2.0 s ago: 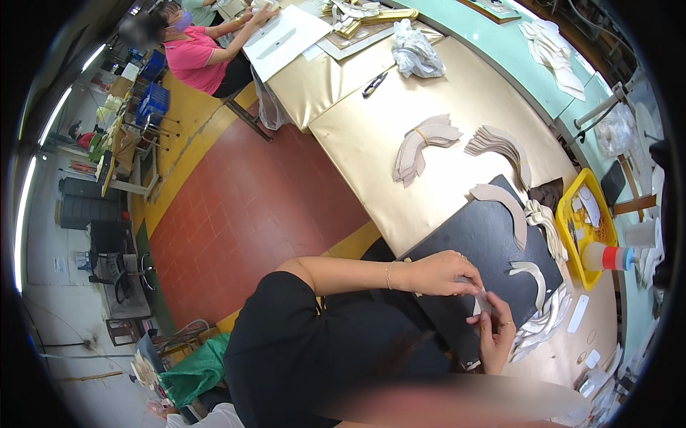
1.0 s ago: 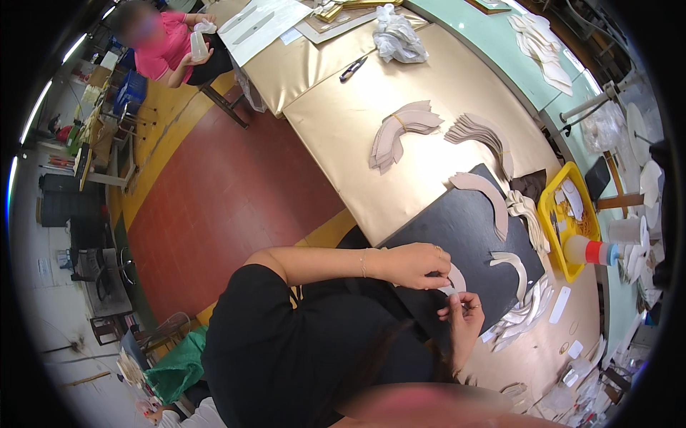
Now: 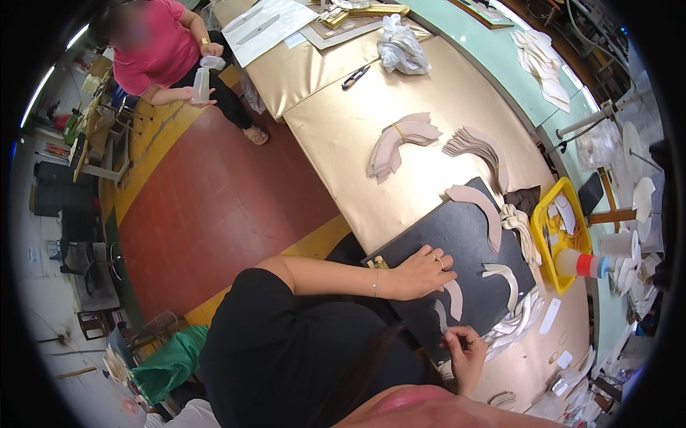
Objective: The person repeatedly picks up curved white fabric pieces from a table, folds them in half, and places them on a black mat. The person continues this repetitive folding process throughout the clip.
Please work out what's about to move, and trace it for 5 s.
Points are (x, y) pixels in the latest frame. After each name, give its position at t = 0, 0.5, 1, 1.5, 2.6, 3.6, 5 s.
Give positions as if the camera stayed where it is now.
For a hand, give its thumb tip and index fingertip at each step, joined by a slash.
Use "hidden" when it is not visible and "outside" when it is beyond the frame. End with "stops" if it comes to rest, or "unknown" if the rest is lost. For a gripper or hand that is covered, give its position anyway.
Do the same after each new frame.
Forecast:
thin curved white strip: (442, 315) (432, 309) (432, 307) (442, 300) (434, 278) (433, 277) (438, 285)
left hand: (439, 284)/(451, 275) (309, 115)/(289, 100) (411, 185)/(426, 173) (434, 298)/(426, 295) (430, 269)/(413, 267) (415, 267)/(400, 262) (400, 296)/(427, 273)
right hand: (445, 333)/(445, 331) (435, 327)/(436, 324) (433, 322)/(435, 319) (447, 309)/(447, 303) (448, 288)/(444, 295) (447, 297)/(453, 300) (418, 321)/(456, 303)

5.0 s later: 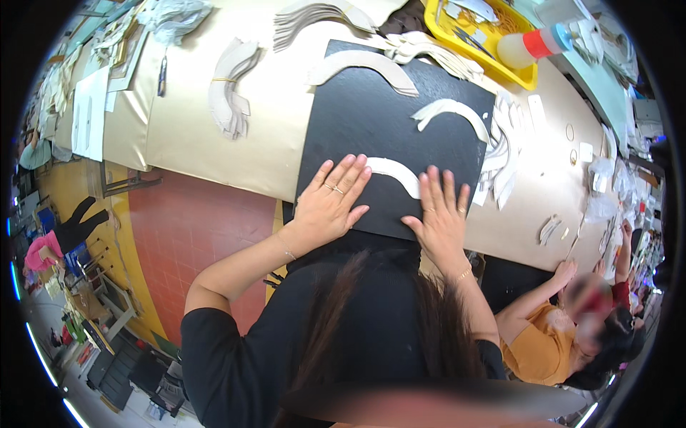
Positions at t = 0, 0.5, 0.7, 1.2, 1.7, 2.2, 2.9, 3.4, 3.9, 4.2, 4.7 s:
curved beige fabric piece: (390, 167) (377, 167) (378, 176) (509, 124) hidden hidden hidden hidden hidden hidden hidden
thin curved white strip: (389, 170) (373, 169) (372, 176) hidden hidden hidden hidden hidden hidden hidden hidden
stack of curved beige fabric pieces: (364, 59) (364, 59) (364, 59) (372, 61) (394, 127) (398, 140) stops
bunch of thin curved white strips: (453, 106) (453, 106) (453, 106) (453, 106) (456, 131) (405, 189) (391, 145) stops
left hand: (362, 208)/(366, 169) (378, 126)/(380, 101) (414, 110)/(416, 87) (340, 70)/(335, 54) (363, 141)/(361, 118) (400, 202)/(401, 171) (373, 152)/(356, 163) (372, 153)/(353, 166) (373, 154)/(353, 165) (357, 157)/(345, 167) (376, 172)/(377, 151)
right hand: (401, 217)/(424, 173) (391, 184)/(400, 166) (394, 188)/(399, 176) (503, 139)/(517, 123) (466, 136)/(472, 135) (418, 191)/(422, 184) (413, 144)/(418, 149) (412, 142)/(418, 145) stops

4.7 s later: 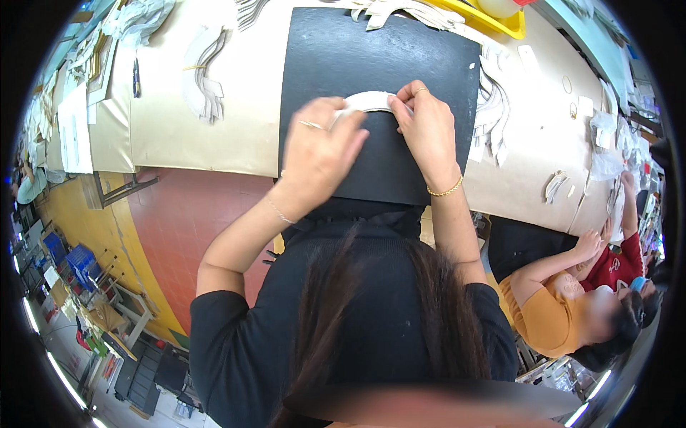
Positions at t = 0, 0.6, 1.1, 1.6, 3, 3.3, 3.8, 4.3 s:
bunch of thin curved white strips: (369, 104) (387, 106) (389, 106) (377, 104) (379, 178) (378, 170) (379, 166) (375, 153)
left hand: (357, 136)/(353, 113) (395, 148)/(398, 112) (398, 146)/(409, 118) (349, 120)/(343, 94) (343, 167)/(346, 159) (346, 171)/(345, 165) (351, 171)/(352, 161) (345, 164)/(349, 154)
right hand: (392, 98)/(401, 102) (424, 120)/(427, 117) (425, 121)/(434, 119) (423, 115)/(429, 102) (351, 156)/(350, 107) (411, 148)/(433, 109) (386, 116)/(387, 94) (385, 114)/(388, 101)

